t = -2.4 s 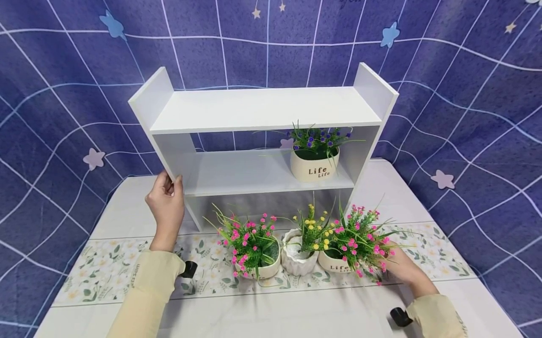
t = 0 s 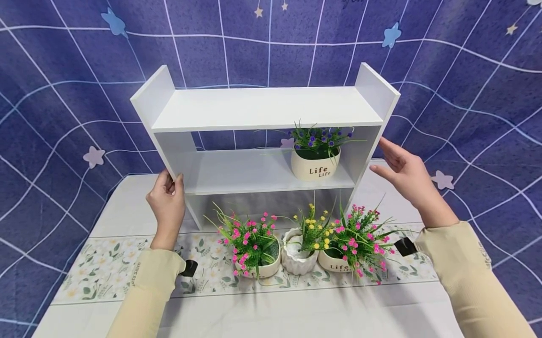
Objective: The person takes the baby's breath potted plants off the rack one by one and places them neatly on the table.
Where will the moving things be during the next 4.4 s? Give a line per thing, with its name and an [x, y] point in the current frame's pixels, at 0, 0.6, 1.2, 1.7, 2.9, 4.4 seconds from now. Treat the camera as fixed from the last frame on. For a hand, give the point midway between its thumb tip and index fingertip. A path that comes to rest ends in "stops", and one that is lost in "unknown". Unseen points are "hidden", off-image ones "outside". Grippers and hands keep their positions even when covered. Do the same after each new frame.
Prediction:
left hand: [172, 171] [172, 171] [173, 171] [172, 170] [181, 155] [245, 152]
right hand: [369, 151] [358, 148] [355, 148] [356, 150] stops

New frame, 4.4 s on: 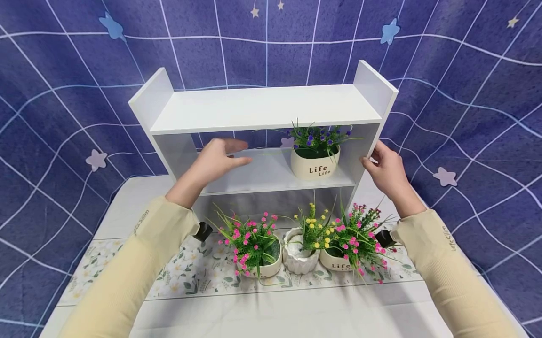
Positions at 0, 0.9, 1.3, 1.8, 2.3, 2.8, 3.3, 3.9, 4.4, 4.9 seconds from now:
left hand: [244, 152] [257, 152] [257, 152] [268, 152] [280, 149] [285, 151] [293, 151] [299, 150] [299, 150] [300, 157]

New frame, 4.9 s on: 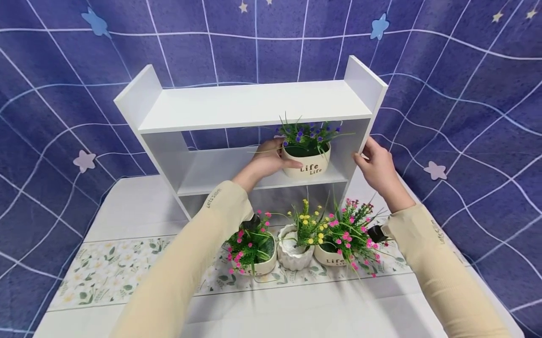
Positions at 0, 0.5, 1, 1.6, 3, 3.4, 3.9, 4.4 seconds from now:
purple baby's breath in cream pot: [307, 152] [305, 154] [304, 156] [304, 156] [284, 161] [269, 159] [247, 165] [223, 174]
left hand: [292, 154] [291, 161] [287, 164] [286, 163] [268, 171] [250, 177] [225, 171] [211, 185]

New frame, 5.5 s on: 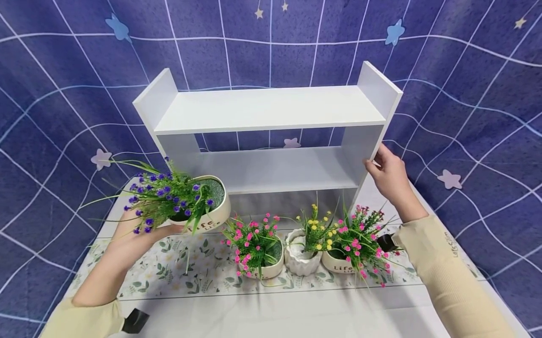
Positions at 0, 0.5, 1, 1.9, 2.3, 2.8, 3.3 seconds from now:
purple baby's breath in cream pot: [186, 202] [171, 214] [171, 229] [194, 250] [201, 252] [208, 251] [208, 254]
left hand: [174, 210] [159, 219] [156, 233] [175, 255] [185, 257] [192, 255] [191, 257]

